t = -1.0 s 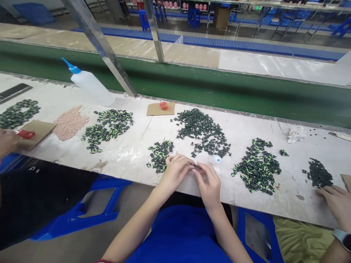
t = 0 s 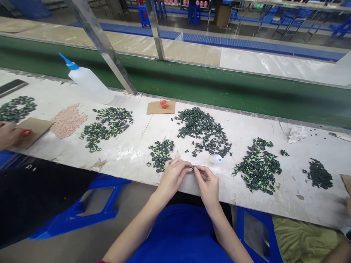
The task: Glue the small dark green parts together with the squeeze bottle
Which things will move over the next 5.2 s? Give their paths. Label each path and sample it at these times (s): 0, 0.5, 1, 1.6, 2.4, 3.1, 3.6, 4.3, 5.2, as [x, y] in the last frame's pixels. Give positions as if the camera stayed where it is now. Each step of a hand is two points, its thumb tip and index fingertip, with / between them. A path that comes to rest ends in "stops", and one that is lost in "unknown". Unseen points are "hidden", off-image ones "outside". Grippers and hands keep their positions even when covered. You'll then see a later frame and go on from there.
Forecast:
small clear glue bottle with blue tip: [216, 159] [216, 159] [216, 159] [216, 159] [217, 163] [218, 165] [214, 169] [209, 169] [209, 168]
dark green part with lime markings: [192, 167] [197, 172] [200, 174] [203, 179] hidden hidden hidden hidden hidden
tiny dark green part: [194, 167] [197, 171] [202, 173] [204, 177] hidden hidden hidden hidden hidden
left hand: [188, 167]/[192, 168] [194, 173]/[197, 172] [196, 172]/[200, 173] [199, 177]/[205, 179] [170, 148]/[172, 147] [185, 163]/[186, 161] stops
right hand: [195, 169]/[192, 168] [200, 175]/[196, 174] [202, 174]/[203, 168] [203, 179]/[205, 177] [210, 164]/[220, 155] [212, 167]/[212, 164] [210, 166]/[209, 165] [205, 166]/[203, 170] [205, 166]/[203, 170]

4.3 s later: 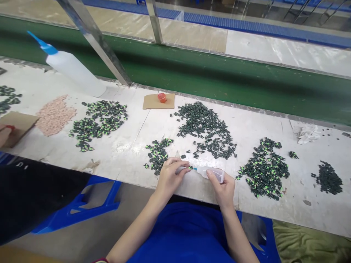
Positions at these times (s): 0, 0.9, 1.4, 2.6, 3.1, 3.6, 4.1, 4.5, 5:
small clear glue bottle with blue tip: [212, 174] [212, 173] [213, 173] [227, 166] stops
dark green part with lime markings: [191, 167] [191, 167] [191, 168] [190, 168] [190, 168] [190, 168] [195, 169] [199, 174] [204, 183]
tiny dark green part: [188, 151] [188, 151] [188, 151] [188, 151] [189, 153] [198, 168] [197, 168] [201, 173] [206, 182]
left hand: [187, 168]/[189, 165] [187, 168]/[189, 165] [187, 168]/[189, 164] [181, 158]/[185, 156] [187, 153]/[189, 155] [187, 168]/[190, 164] [189, 169]/[196, 169] [195, 176]/[199, 174] [201, 185]/[204, 183]
right hand: [207, 171]/[205, 174] [208, 171]/[206, 175] [209, 171]/[207, 175] [219, 166]/[234, 161] [208, 181]/[212, 177] [199, 168]/[197, 167] [198, 172]/[195, 169] [203, 179]/[200, 177] [210, 188]/[207, 191]

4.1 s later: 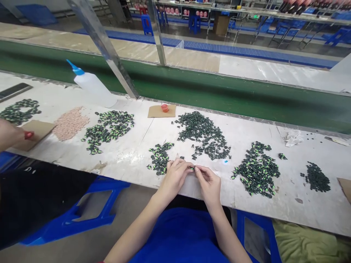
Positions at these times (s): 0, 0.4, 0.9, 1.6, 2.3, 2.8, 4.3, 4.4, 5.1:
small clear glue bottle with blue tip: [220, 164] [220, 164] [220, 164] [220, 164] [220, 164] [220, 164] [210, 169] stops
dark green part with lime markings: [193, 168] [196, 171] [201, 176] [203, 175] [201, 177] [206, 182] hidden hidden hidden
tiny dark green part: [195, 167] [198, 169] [202, 174] [204, 174] [202, 177] [207, 181] hidden hidden hidden
dark green part with lime markings: [182, 158] [182, 158] [182, 158] [182, 158] [182, 158] [182, 158] [189, 166] stops
left hand: [188, 168]/[194, 168] [193, 171]/[196, 170] [197, 177]/[200, 175] [195, 170]/[203, 173] [191, 175]/[202, 177] [198, 177]/[203, 169] [187, 166]/[187, 164] stops
right hand: [196, 169]/[193, 168] [200, 173]/[197, 172] [205, 179]/[202, 179] [202, 177]/[205, 168] [199, 178]/[203, 171] [210, 184]/[210, 178] [208, 168]/[208, 170] stops

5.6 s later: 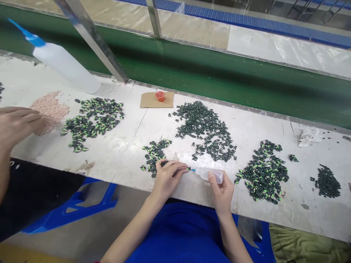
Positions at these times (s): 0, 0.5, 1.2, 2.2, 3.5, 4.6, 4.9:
small clear glue bottle with blue tip: [211, 175] [212, 175] [212, 176] [222, 169] stops
dark green part with lime markings: [189, 168] [189, 168] [189, 169] [188, 169] [192, 177] [201, 196] [205, 197]
tiny dark green part: hidden hidden hidden [193, 157] [194, 176] [204, 197] [207, 197]
left hand: [186, 166]/[186, 168] [186, 166]/[186, 169] [185, 167]/[186, 169] [190, 156]/[193, 158] [189, 177]/[193, 177] [198, 194]/[207, 195] [198, 194]/[208, 200]
right hand: [210, 173]/[209, 177] [211, 173]/[210, 177] [210, 173]/[211, 179] [212, 191]/[224, 187] [196, 179]/[194, 177] [204, 199]/[207, 189] [204, 198]/[207, 189]

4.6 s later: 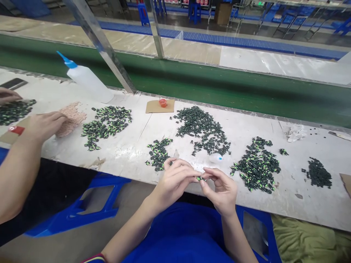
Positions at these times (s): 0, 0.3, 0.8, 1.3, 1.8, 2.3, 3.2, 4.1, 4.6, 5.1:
small clear glue bottle with blue tip: [216, 159] [216, 159] [216, 159] [215, 160] [208, 164] [205, 163] [204, 162] [203, 162] [213, 161] [215, 160]
dark green part with lime markings: [199, 178] [202, 180] [247, 166] hidden hidden hidden hidden hidden hidden hidden
tiny dark green part: [201, 178] [203, 178] [248, 165] hidden hidden hidden hidden hidden hidden hidden
dark green part with lime markings: hidden hidden hidden [177, 143] [184, 162] [185, 161] [185, 160] [185, 160] [185, 160] hidden
left hand: [196, 175]/[203, 176] [195, 174]/[203, 180] [179, 153]/[183, 146] [177, 145]/[180, 145] [184, 163]/[187, 159] [183, 161]/[185, 161] [183, 160]/[184, 161] [182, 160]/[184, 161] [182, 160]/[184, 161] [192, 152]/[193, 155]
right hand: [201, 181]/[202, 170] [201, 180]/[203, 172] [245, 167]/[246, 165] [209, 163]/[214, 158] [205, 168]/[207, 164] [204, 162]/[204, 167] [203, 161]/[202, 166] [203, 161]/[203, 167] [212, 162]/[213, 164] [211, 165]/[223, 156]

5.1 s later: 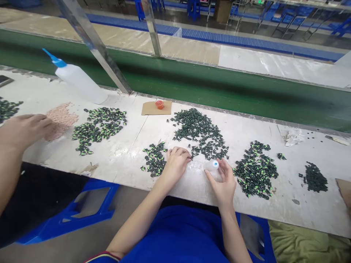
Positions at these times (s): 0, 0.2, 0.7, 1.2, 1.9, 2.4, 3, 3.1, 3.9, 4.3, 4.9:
dark green part with lime markings: hidden hidden hidden [186, 169] [187, 172] [192, 175] [194, 182] [196, 184] hidden hidden hidden
tiny dark green part: [191, 158] [191, 159] [187, 172] [187, 168] [188, 172] [193, 174] [195, 180] [197, 182] hidden hidden hidden
left hand: [189, 157]/[191, 160] [188, 158]/[191, 160] [181, 170]/[186, 172] [180, 167]/[184, 168] [185, 174]/[187, 173] [188, 176]/[193, 175] [187, 178]/[195, 183] [189, 180]/[196, 185] [165, 150]/[170, 155] [163, 149]/[168, 152] [183, 170]/[185, 166]
right hand: [209, 171]/[221, 162] [209, 182]/[215, 179] [188, 174]/[186, 173] [189, 171]/[186, 169] [191, 177]/[186, 176] [193, 177]/[194, 172] [194, 182]/[199, 181] [195, 184]/[197, 181] [211, 171]/[221, 162] [209, 172]/[218, 169] [211, 172]/[210, 172]

